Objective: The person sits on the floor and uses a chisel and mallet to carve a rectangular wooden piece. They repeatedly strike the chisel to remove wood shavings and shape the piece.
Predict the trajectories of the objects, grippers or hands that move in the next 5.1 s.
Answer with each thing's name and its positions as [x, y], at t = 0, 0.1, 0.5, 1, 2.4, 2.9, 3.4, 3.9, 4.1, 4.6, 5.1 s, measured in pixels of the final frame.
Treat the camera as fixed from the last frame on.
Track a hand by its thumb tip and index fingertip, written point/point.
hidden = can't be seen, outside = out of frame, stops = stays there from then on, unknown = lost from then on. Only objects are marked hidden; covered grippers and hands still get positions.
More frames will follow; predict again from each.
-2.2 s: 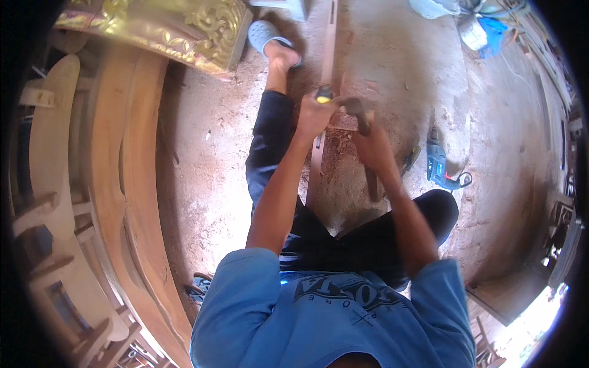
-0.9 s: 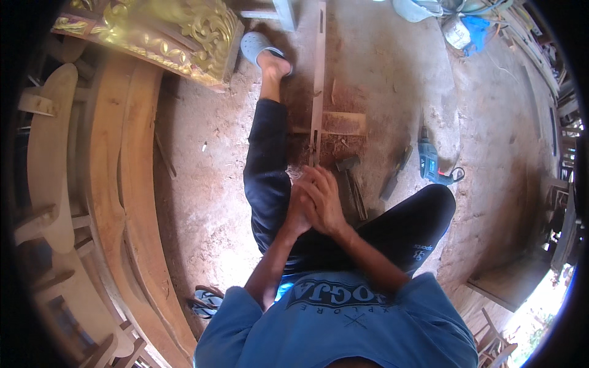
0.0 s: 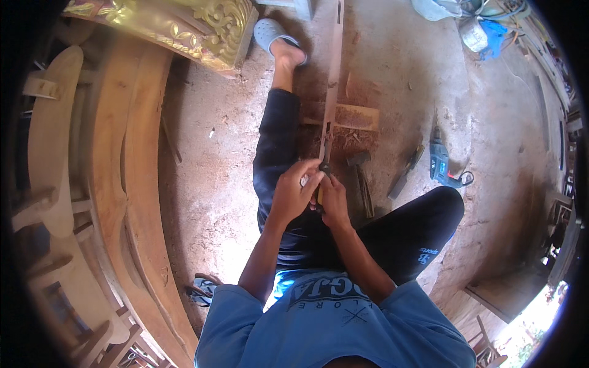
chisel with yellow and black handle: [324, 177] [325, 180] [324, 180] [383, 158] [356, 113] [319, 82] [325, 96] [340, 109] [331, 102] [334, 86] [328, 94]
metal-headed mallet with wooden handle: [363, 179] [363, 179] [363, 179] [363, 179] [367, 199] [383, 152] [466, 59] [364, 92] [453, 30] [412, 68] [356, 89]
left hand: [320, 176]/[317, 162] [318, 163]/[314, 151] [304, 143]/[302, 137] [325, 146]/[314, 137] [377, 125]/[356, 98] [338, 81]/[331, 79] [344, 96]/[335, 94] [352, 109]/[349, 101] [349, 105]/[341, 104] [351, 87]/[343, 89] [348, 85]/[343, 86]
right hand: [321, 174]/[315, 178] [323, 174]/[318, 179] [321, 171]/[317, 175] [389, 131]/[382, 137] [362, 174]/[370, 172] [376, 152]/[379, 153] [465, 26]/[462, 19] [367, 105]/[370, 93] outside [396, 74]/[400, 73] [360, 100]/[367, 101]

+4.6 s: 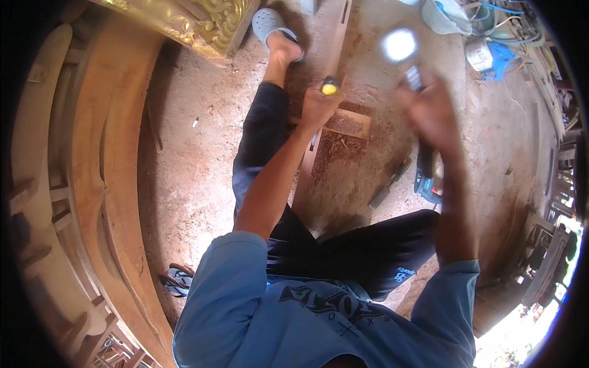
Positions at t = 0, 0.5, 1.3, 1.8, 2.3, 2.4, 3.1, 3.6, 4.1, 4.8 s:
chisel with yellow and black handle: [329, 90] [321, 97] [320, 107] [310, 139] [286, 128] [287, 130] [304, 135] [314, 138] [312, 134] [305, 143]
metal-headed mallet with wooden handle: [417, 87] [351, 96] [389, 169] [385, 170] [378, 176] [378, 177] [318, 151] [550, 264] [384, 167] [377, 169]
left hand: [346, 93]/[337, 94] [343, 91]/[338, 91] [345, 106]/[336, 110] [341, 127]/[332, 120] [295, 118]/[290, 123] [295, 121]/[289, 125] [327, 142]/[320, 117] [335, 144]/[329, 139] [335, 128]/[327, 129] [329, 146]/[316, 147]
right hand: [398, 89]/[402, 89] [353, 108]/[361, 110] [376, 175]/[381, 173] [375, 177]/[378, 178] [367, 184]/[372, 183] [367, 184]/[372, 183] [328, 158]/[336, 140] [548, 231]/[577, 168] [375, 172]/[378, 172] [366, 170]/[370, 173]

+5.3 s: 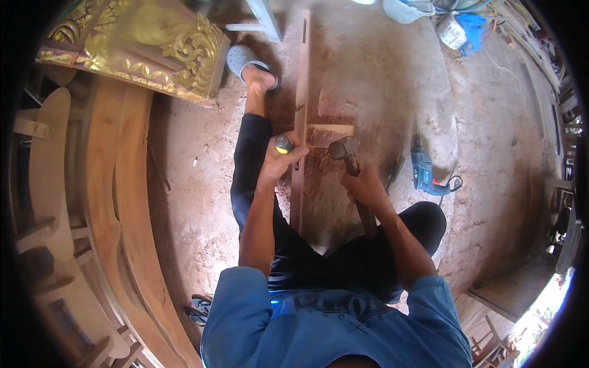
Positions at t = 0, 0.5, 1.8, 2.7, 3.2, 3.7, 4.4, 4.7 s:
chisel with yellow and black handle: [285, 147] [251, 145] [306, 157] [301, 126] [240, 145] [251, 160] [275, 153] [285, 151]
metal-headed mallet with wooden handle: [353, 171] [348, 175] [512, 161] [360, 174] [365, 174] [367, 179] [265, 161] [273, 144]
left hand: [306, 148]/[296, 151] [262, 134]/[256, 137] [323, 157]/[311, 159] [319, 127]/[309, 135] [244, 126]/[239, 130] [256, 146]/[255, 151] [288, 154]/[283, 149] [301, 148]/[295, 144]
right hand: [345, 177]/[350, 178] [339, 181]/[343, 179] [476, 137]/[466, 144] [352, 181]/[355, 177] [355, 179]/[360, 180] [356, 185]/[362, 184] [264, 178]/[275, 162] [271, 167]/[275, 142]

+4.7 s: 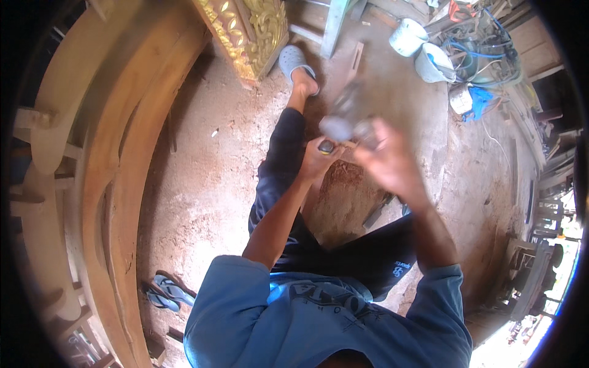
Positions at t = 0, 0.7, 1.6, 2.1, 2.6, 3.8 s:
chisel with yellow and black handle: [326, 147] [328, 150] [328, 136] [321, 147] [333, 84] hidden
metal-headed mallet with wooden handle: [361, 131] [465, 117] [375, 173] [377, 174] [373, 169] [361, 129]
left hand: [340, 149]/[336, 144] [344, 152]/[336, 154] [342, 138]/[336, 142] [336, 149]/[330, 153] [351, 67]/[340, 75] [362, 124]/[359, 121]
right hand: [355, 146]/[360, 130] [435, 110]/[437, 119] [368, 178]/[369, 178] [369, 176]/[370, 178] [366, 171]/[366, 171] [361, 138]/[366, 129]

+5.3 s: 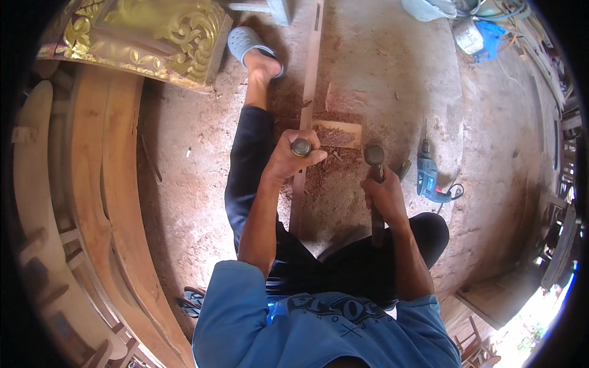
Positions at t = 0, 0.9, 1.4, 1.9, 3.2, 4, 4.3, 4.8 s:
chisel with yellow and black handle: [301, 148] [240, 121] [280, 119] hidden hidden [295, 199] [307, 113] [300, 118]
metal-headed mallet with wooden handle: [376, 178] [375, 177] [384, 172] [302, 125] [300, 114] [395, 181] [382, 171] [379, 168]
left hand: [332, 152]/[319, 156] [245, 101]/[241, 110] [299, 106]/[291, 111] [311, 117]/[306, 106] [316, 106]/[310, 97] [315, 191]/[305, 192] [321, 92]/[315, 102] [318, 95]/[311, 104]
right hand: [364, 181]/[369, 181] [364, 179]/[367, 180] [370, 175]/[376, 175] [303, 132]/[312, 116] [304, 114]/[315, 102] [387, 187]/[389, 184] [377, 178]/[380, 176] [374, 179]/[378, 173]

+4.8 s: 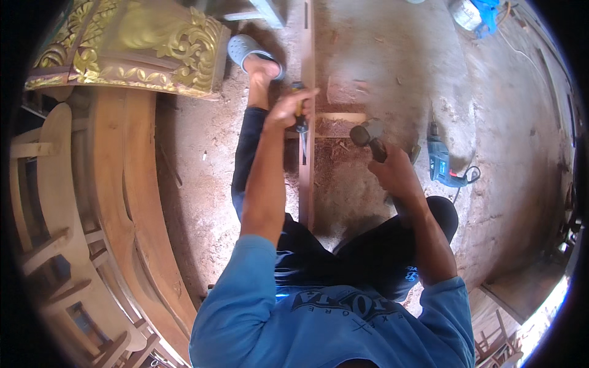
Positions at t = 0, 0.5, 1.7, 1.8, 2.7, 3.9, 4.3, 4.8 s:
chisel with yellow and black handle: [300, 112] [264, 134] [308, 146] [309, 144] [303, 135] [298, 110] [297, 111] [266, 111]
metal-headed mallet with wooden handle: [378, 153] [374, 155] [447, 195] [443, 182] [325, 130] [361, 167] stops
left hand: [315, 88]/[309, 98] [262, 117]/[256, 119] [328, 148]/[317, 149] [329, 149]/[320, 146] [324, 136]/[320, 134] [314, 107]/[309, 116] [310, 107]/[305, 114] [273, 84]/[269, 91]
right hand: [373, 163]/[379, 157] [371, 165]/[377, 160] [378, 206]/[405, 167] [356, 184]/[377, 154] [321, 143]/[333, 128] [353, 176]/[355, 169] [355, 175]/[358, 173] [356, 173]/[361, 172]

